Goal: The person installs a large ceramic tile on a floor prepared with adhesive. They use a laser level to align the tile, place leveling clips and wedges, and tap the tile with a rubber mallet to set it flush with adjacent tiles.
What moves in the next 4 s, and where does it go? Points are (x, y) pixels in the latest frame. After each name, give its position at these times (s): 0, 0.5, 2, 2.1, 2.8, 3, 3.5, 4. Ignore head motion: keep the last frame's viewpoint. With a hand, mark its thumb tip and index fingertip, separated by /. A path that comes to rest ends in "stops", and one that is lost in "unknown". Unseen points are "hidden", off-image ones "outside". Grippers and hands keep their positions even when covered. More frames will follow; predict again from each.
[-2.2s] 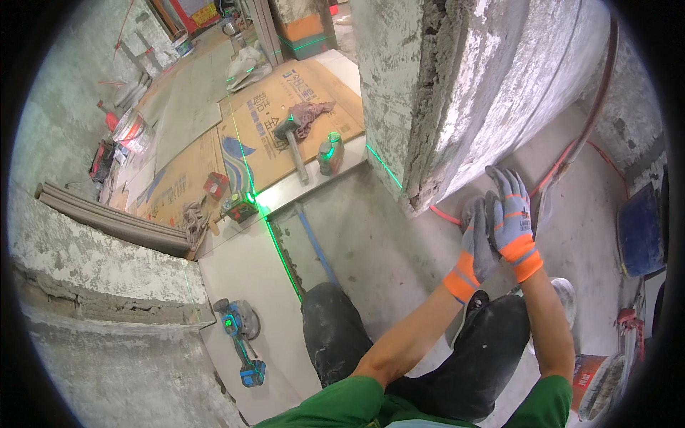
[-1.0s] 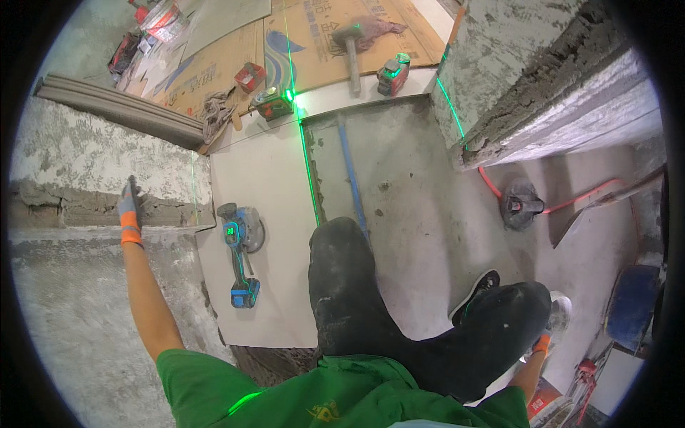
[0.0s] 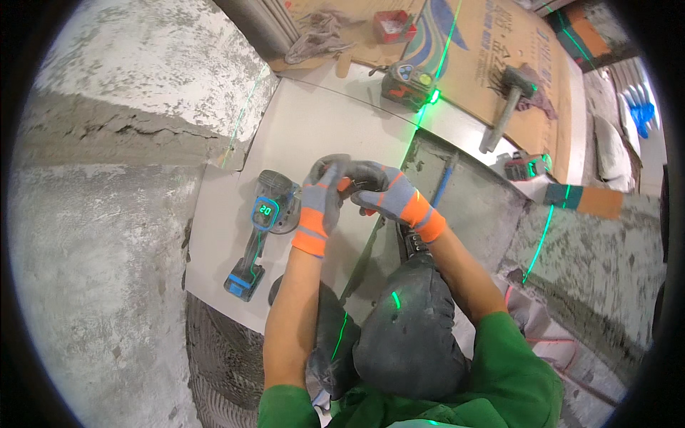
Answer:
black and orange leveling clip: (346, 185) (331, 143) (290, 93) (291, 92) (297, 84) (299, 80) stops
left hand: (337, 163)/(340, 158) (336, 161)/(326, 152) (279, 105)/(283, 112) (279, 103)/(283, 110) (281, 88)/(281, 95) (286, 81)/(283, 89) (291, 92)/(283, 88) (293, 90)/(287, 85)
right hand: (358, 196)/(348, 178) (335, 131)/(333, 116) (306, 81)/(306, 62) (307, 81)/(309, 63) (306, 74)/(306, 67) (305, 73)/(306, 67) (303, 85)/(303, 78) (308, 92)/(304, 84)

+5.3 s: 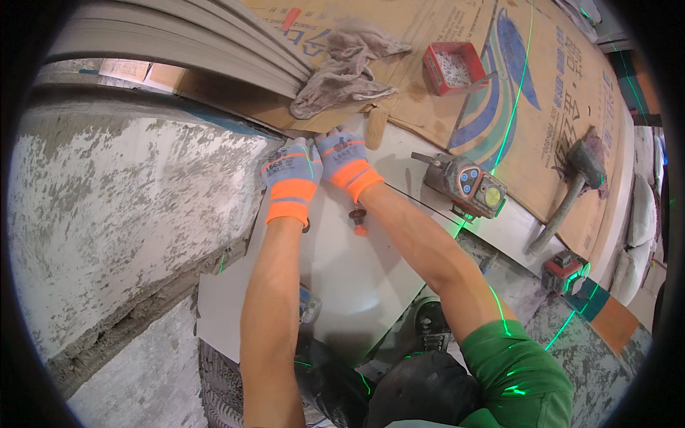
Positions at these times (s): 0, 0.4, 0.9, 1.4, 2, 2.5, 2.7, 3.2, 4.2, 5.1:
black and orange leveling clip: (359, 220) (359, 220) (359, 220) (359, 220) (387, 250) (419, 252) (422, 219) (431, 211) stops
left hand: (313, 152)/(299, 147) (313, 149)/(300, 150) (313, 145)/(302, 147) (325, 207)/(315, 203) (363, 249)/(372, 255) (396, 244)/(396, 251) (403, 219)/(406, 230) (427, 211)/(423, 219) (432, 219)/(414, 209) (431, 218)/(413, 211)
right hand: (318, 156)/(323, 144) (319, 156)/(323, 145) (322, 160)/(325, 146) (343, 194)/(350, 167) (396, 263)/(389, 237) (425, 263)/(423, 236) (437, 263)/(434, 243) (435, 262)/(431, 248) (424, 226)/(431, 215) (423, 226)/(430, 218)

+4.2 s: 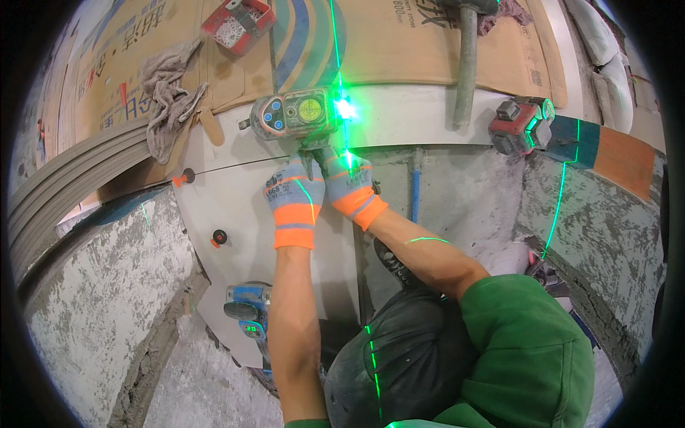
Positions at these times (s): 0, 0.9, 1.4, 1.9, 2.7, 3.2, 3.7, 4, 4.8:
left hand: (314, 162)/(297, 162) (313, 161)/(298, 165) (310, 168)/(298, 161) (300, 177)/(298, 166) (311, 158)/(302, 166) (312, 160)/(299, 164) (309, 166)/(298, 159) (309, 169)/(300, 161) (314, 165)/(304, 162)

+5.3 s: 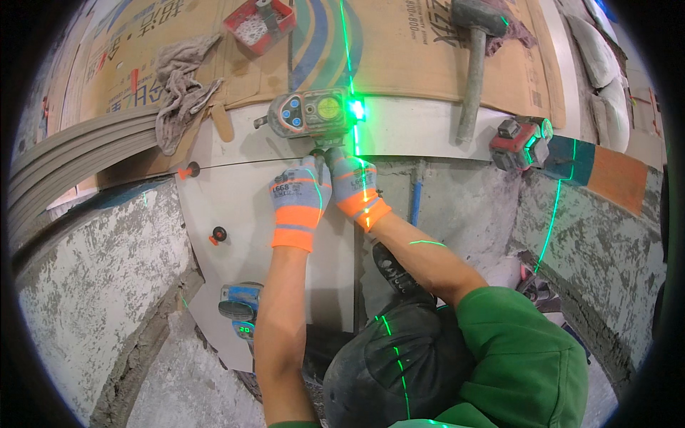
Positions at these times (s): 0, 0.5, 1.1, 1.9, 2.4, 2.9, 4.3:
left hand: (322, 168)/(310, 165) (319, 174)/(306, 176) (320, 171)/(310, 168) (322, 165)/(311, 169) (325, 162)/(313, 172) (322, 156)/(316, 168) (307, 187)/(279, 161)
right hand: (331, 171)/(331, 158) (331, 176)/(330, 163) (329, 169)/(319, 150) (328, 163)/(323, 155) (328, 172)/(325, 147) (330, 168)/(324, 152) (400, 172)/(403, 168)

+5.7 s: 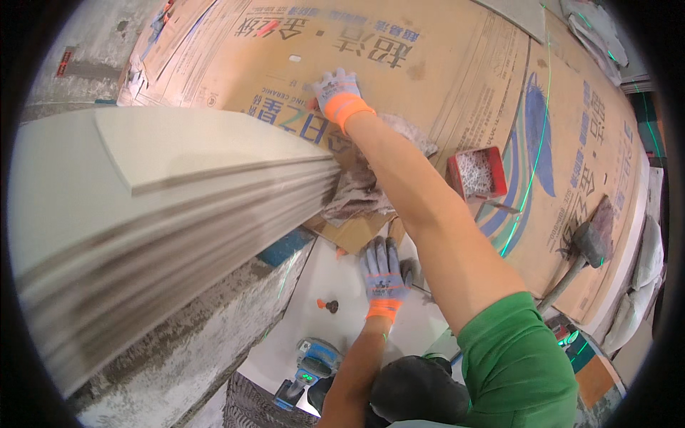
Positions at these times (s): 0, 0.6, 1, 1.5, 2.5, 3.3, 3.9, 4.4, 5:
red plastic wedge: (314, 105) (425, 42) (425, 43) (427, 44) (425, 37) (372, 354) (268, 406) (248, 379) (228, 358)
red plastic wedge: (268, 28) (268, 28) (268, 28) (271, 28) hidden hidden (269, 407) (242, 379) hidden
left hand: (406, 269)/(388, 242) (398, 276)/(386, 252) (358, 63)/(326, 50) (278, 39)/(264, 25) (414, 252)/(385, 224) (377, 358)/(364, 335) (280, 403)/(275, 399) (245, 379)/(242, 375) (230, 357)/(225, 354)
right hand: (324, 97)/(316, 84) (433, 48)/(435, 38) (433, 49)/(436, 38) (437, 51)/(439, 39) (434, 37)/(434, 28) (391, 356)/(379, 344) (300, 409)/(292, 398) (391, 377)/(390, 369) (413, 379)/(411, 371)

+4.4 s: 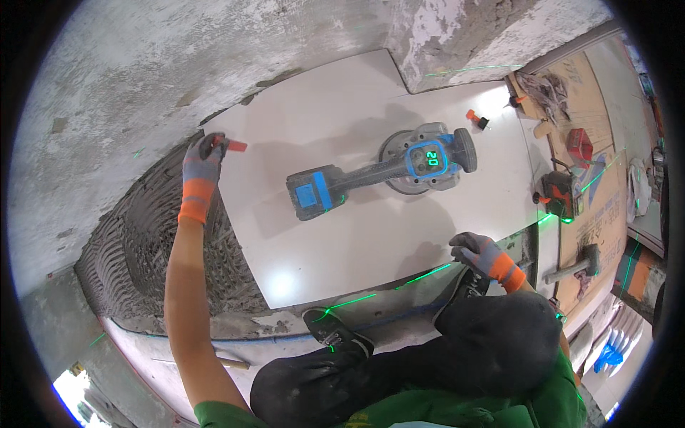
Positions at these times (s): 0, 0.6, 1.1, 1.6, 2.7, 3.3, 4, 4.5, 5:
rubber mallet: (578, 265) (578, 265) (578, 265) (578, 265) (585, 265) (560, 189) (354, 233) (324, 272) (334, 270)
blue and grey tile vibrator: (385, 171) (385, 171) (385, 171) (385, 171) (390, 161) (414, 145) stops
red plastic wedge: (232, 144) (224, 105) stops
left hand: (220, 145)/(219, 139) (219, 112)/(214, 107) (216, 106)/(215, 106) (203, 127)/(200, 119) (304, 174)/(296, 178) (260, 271)/(249, 275) (252, 262)/(242, 279) (244, 263)/(231, 272) (246, 266)/(228, 272)
right hand: (458, 251)/(453, 245) (467, 272)/(463, 264) (462, 273)/(459, 266) (493, 272)/(492, 269) (575, 262)/(575, 264) (549, 217)/(544, 209) (364, 262)/(358, 250) (330, 295)/(332, 288) (339, 291)/(343, 287)

